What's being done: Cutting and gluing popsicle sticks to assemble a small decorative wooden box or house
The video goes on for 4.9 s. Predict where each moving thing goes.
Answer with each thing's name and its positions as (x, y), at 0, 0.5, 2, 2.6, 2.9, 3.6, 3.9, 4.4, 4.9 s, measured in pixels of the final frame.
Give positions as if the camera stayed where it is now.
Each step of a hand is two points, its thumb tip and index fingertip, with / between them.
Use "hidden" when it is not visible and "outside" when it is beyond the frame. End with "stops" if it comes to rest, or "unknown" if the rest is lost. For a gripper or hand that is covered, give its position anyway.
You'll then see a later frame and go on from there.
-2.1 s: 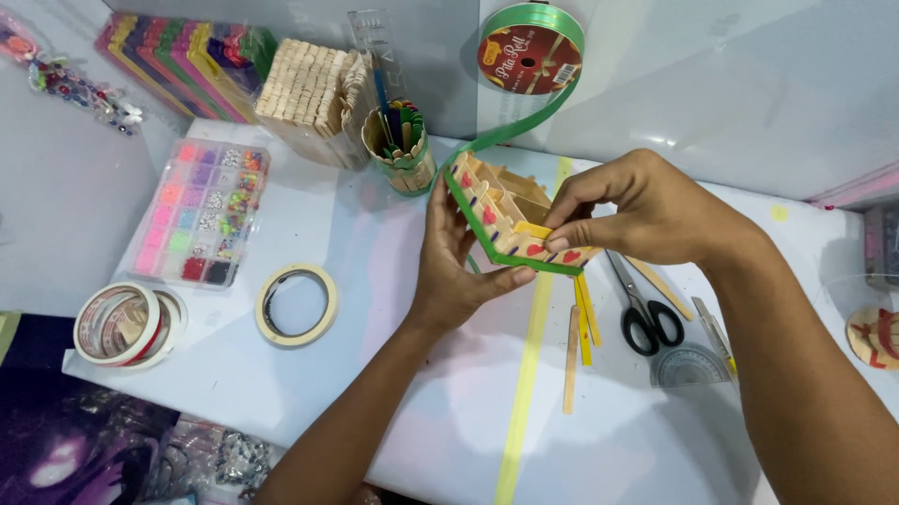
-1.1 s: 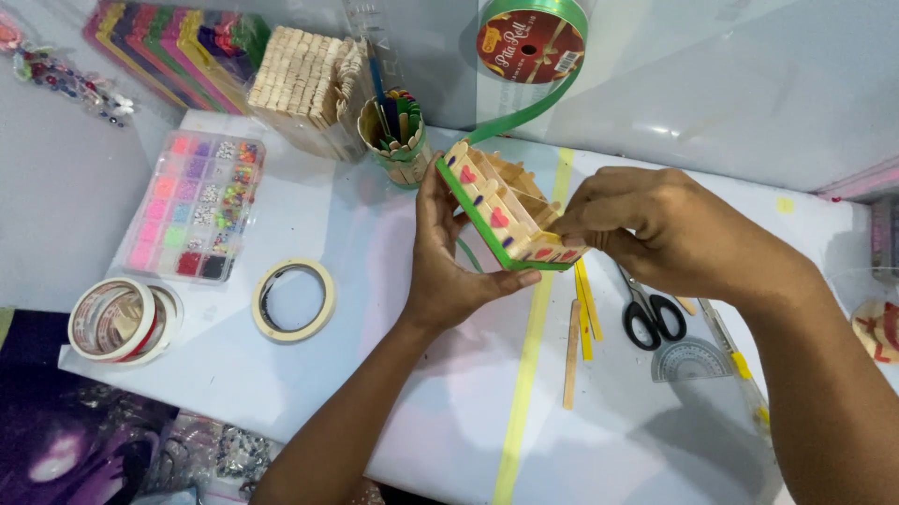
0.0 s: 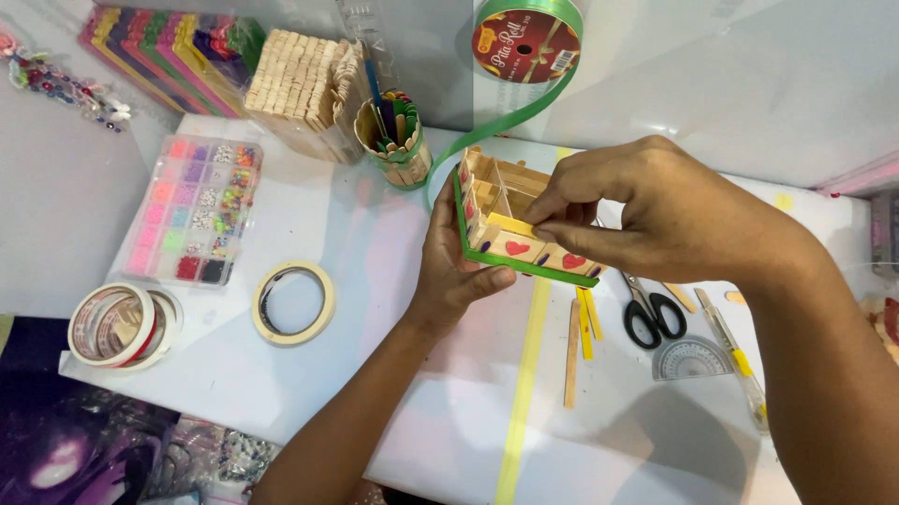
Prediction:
popsicle-stick box with compartments and green trim: (517, 219) (518, 219) (511, 228) (516, 230) (522, 234) (513, 232) (515, 232) (514, 229) (530, 234)
yellow popsicle stick: (528, 229) (524, 225) (631, 300) (631, 310) stops
left hand: (509, 274)/(471, 164) (508, 269)/(472, 163) (549, 306)/(422, 179) (556, 311)/(435, 186) (567, 316)/(445, 197) (563, 311)/(437, 192) (566, 305)/(443, 190) (561, 307)/(442, 179) (533, 295)/(462, 172)
right hand: (547, 234)/(531, 233) (545, 232)/(526, 227) (616, 285)/(618, 299) (596, 247)/(589, 252) (545, 262)/(545, 280) (537, 256)/(538, 274) (538, 254)/(535, 268) (530, 250)/(528, 260) (505, 236)/(565, 265)

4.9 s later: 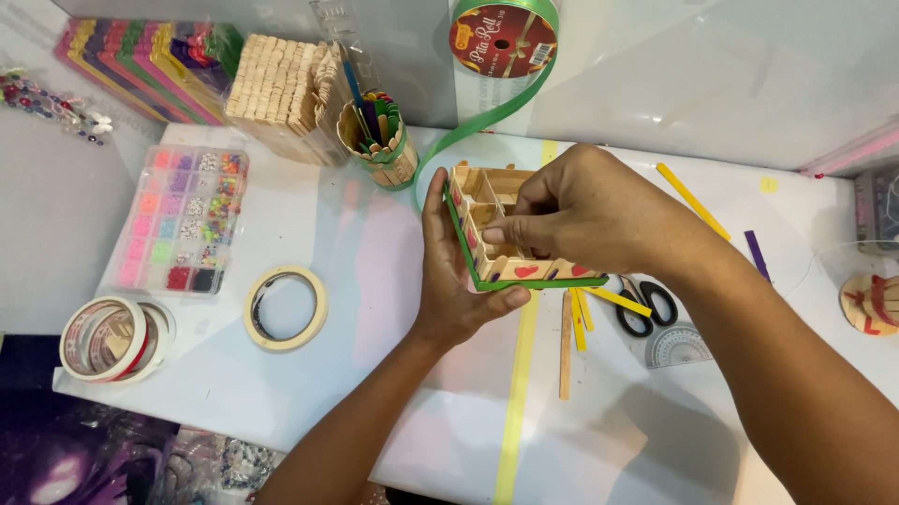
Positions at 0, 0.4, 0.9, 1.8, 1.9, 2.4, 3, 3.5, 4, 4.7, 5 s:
popsicle-stick box with compartments and green trim: (514, 229) (495, 230) (494, 240) (500, 240) (502, 242) (525, 209) (528, 191) (515, 188) stops
left hand: (518, 289)/(445, 169) (536, 323)/(403, 188) (537, 320)/(376, 234) (537, 317)/(376, 248) (533, 315)/(380, 251) (555, 332)/(395, 220) (545, 275)/(488, 201) (530, 261)/(469, 191) stops
right hand: (490, 231)/(550, 258) (560, 259)/(542, 262) (606, 293)/(591, 296) (563, 335)/(530, 305) (559, 336)/(529, 303) (574, 300)/(555, 269) (538, 278)/(552, 242) (531, 284)/(538, 242) (535, 278)/(535, 235) stops

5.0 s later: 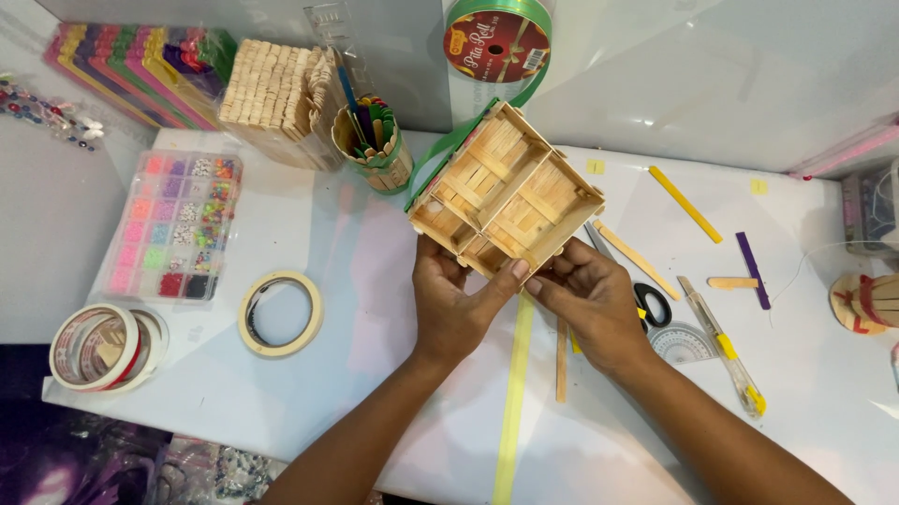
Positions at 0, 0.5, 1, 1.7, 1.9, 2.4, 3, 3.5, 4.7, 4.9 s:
popsicle-stick box with compartments and green trim: (506, 192) (463, 179) (485, 182) (494, 189) (493, 192) (492, 188) (493, 193) (494, 193) (520, 238) (517, 242)
yellow popsicle stick: (684, 203) (684, 203) (684, 203) (684, 203) (684, 203) (684, 203) (684, 203) (685, 206) (497, 260) (496, 264)
plain wooden popsicle stick: (636, 260) (636, 260) (624, 256) (637, 250) (635, 256) (639, 232) (618, 228) stops
left hand: (523, 269)/(460, 202) (473, 237)/(432, 188) (480, 245)/(454, 190) (484, 243)/(447, 176) (476, 241)/(445, 179) (480, 235)/(461, 189) (470, 231)/(441, 178) (454, 227)/(428, 172) (505, 251)/(482, 203) (501, 248)/(482, 205)
right hand: (519, 284)/(519, 245) (640, 244)/(642, 233) (636, 260)/(642, 265) (632, 260)/(640, 252) (634, 251)/(630, 245) (638, 239)/(641, 221) (619, 285)/(616, 282) (703, 221)/(703, 226) (542, 293)/(533, 278) (541, 295)/(534, 282)

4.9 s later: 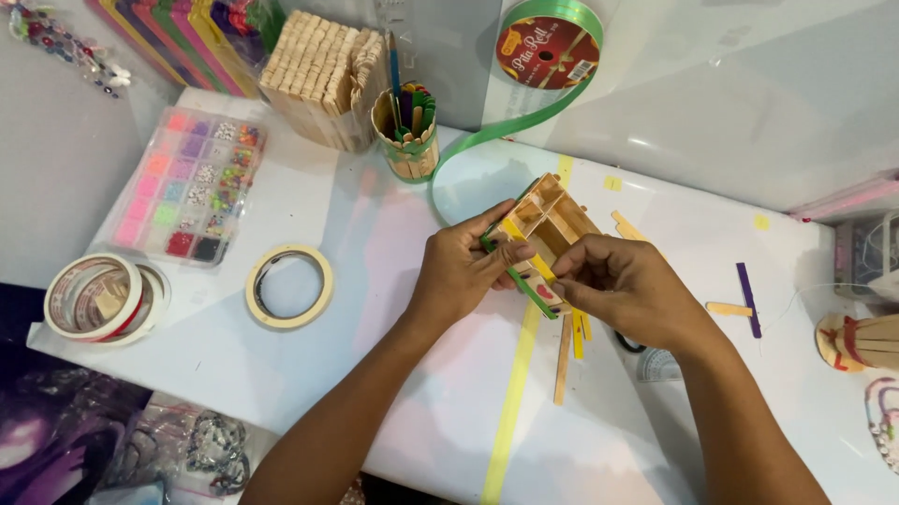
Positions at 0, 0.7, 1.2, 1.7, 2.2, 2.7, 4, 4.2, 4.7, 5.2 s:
popsicle-stick box with compartments and green trim: (544, 243) (545, 248) (547, 250) (549, 253) (549, 256) (552, 262) (554, 268) (554, 270) (552, 272) (553, 280)
yellow popsicle stick: (534, 257) (536, 262) (541, 267) (545, 268) (545, 269) (574, 238) (571, 297) (571, 295) (570, 298) (565, 307)
left hand: (530, 246)/(511, 203) (528, 244)/(511, 210) (540, 254)/(514, 212) (535, 254)/(513, 216) (536, 254)/(515, 218) (541, 252)/(519, 221) (503, 219)/(509, 242) (505, 218)/(505, 247) stops
right hand: (562, 296)/(555, 283) (560, 295)/(554, 283) (563, 295)/(556, 285) (563, 300)/(557, 291) (563, 303)/(556, 296) (592, 274)/(582, 262) (607, 298)/(589, 295) (609, 297)/(590, 292) (611, 298)/(590, 300) (603, 310)/(579, 309)

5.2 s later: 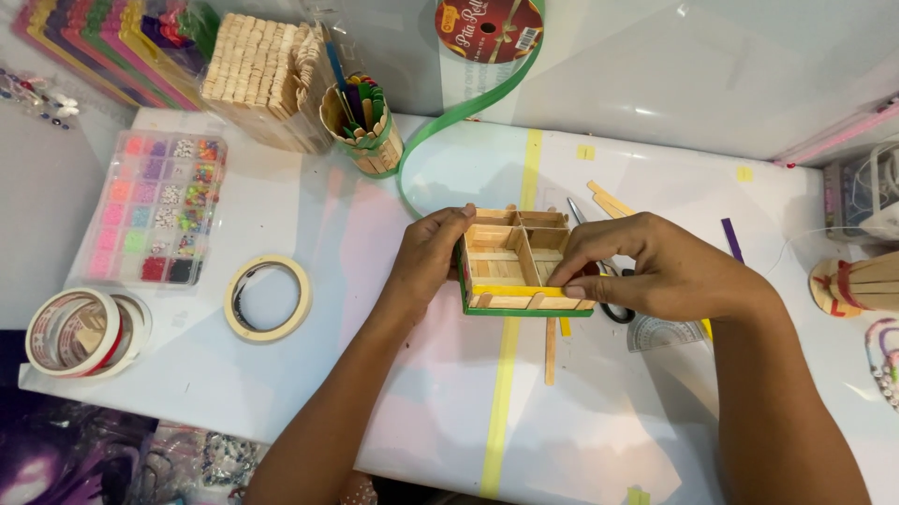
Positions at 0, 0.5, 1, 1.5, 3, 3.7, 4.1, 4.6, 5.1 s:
popsicle-stick box with compartments and green trim: (524, 262) (530, 258) (547, 268) (550, 279) (544, 282) (487, 227) (451, 218) stops
yellow popsicle stick: (611, 279) (611, 279) (611, 279) (611, 279) (611, 279) (611, 279) (611, 279) (607, 270) (600, 239)
yellow popsicle stick: (528, 292) (538, 293) (558, 200) (542, 215) (536, 216) (597, 180) (540, 268) stops
left hand: (472, 208)/(475, 240) (475, 211)/(493, 216) (491, 227)/(501, 201) (499, 231)/(513, 221) (502, 239)/(512, 224) (431, 206)/(437, 179) (392, 199)/(397, 166) stops
right hand: (572, 289)/(549, 290) (578, 289)/(561, 293) (588, 210)/(578, 199) (578, 217)/(566, 212) (577, 228)/(556, 223) (608, 209)/(601, 200) (561, 242)/(560, 238) (601, 263)/(606, 270) (586, 261)/(593, 262)

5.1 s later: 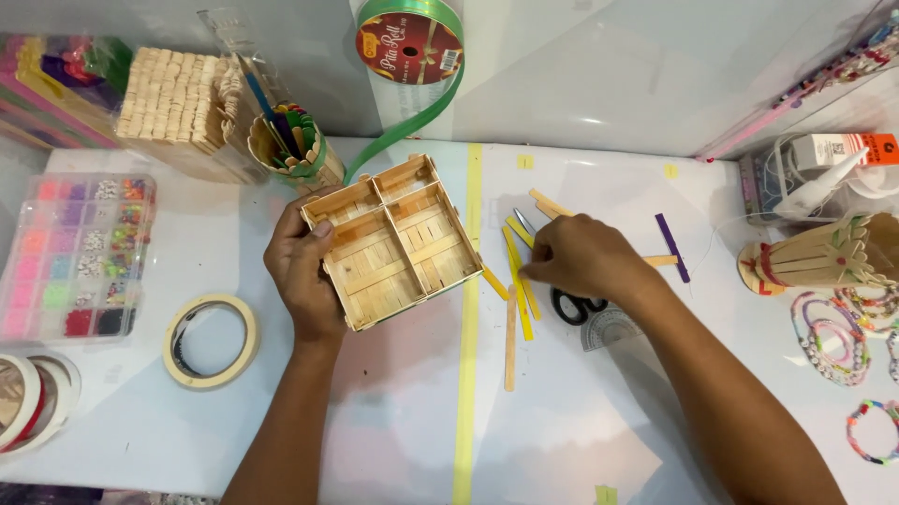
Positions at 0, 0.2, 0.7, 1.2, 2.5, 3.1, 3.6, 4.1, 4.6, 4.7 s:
popsicle-stick box with compartments and green trim: (392, 243) (394, 242) (394, 241) (395, 243) (460, 275) stops
yellow popsicle stick: (535, 247) (535, 244) (553, 254) (546, 248) (420, 211) (418, 213) (414, 212) (410, 211) stops
narrow yellow popsicle stick: (523, 275) (523, 279) (489, 242) (489, 242) hidden hidden hidden hidden hidden hidden
left hand: (332, 228)/(336, 191) (333, 229)/(338, 190) (333, 231)/(339, 190) (332, 230)/(337, 190) (406, 239)/(421, 225) (406, 237)/(420, 217) (405, 237)/(418, 217) (404, 233)/(417, 209) stops
right hand: (533, 267)/(540, 266) (524, 275)/(533, 274) (518, 229)/(517, 236) (558, 271)/(567, 266) (495, 205)/(480, 205) (489, 207)/(479, 202) (485, 206)/(477, 197) (487, 204)/(472, 197) stops

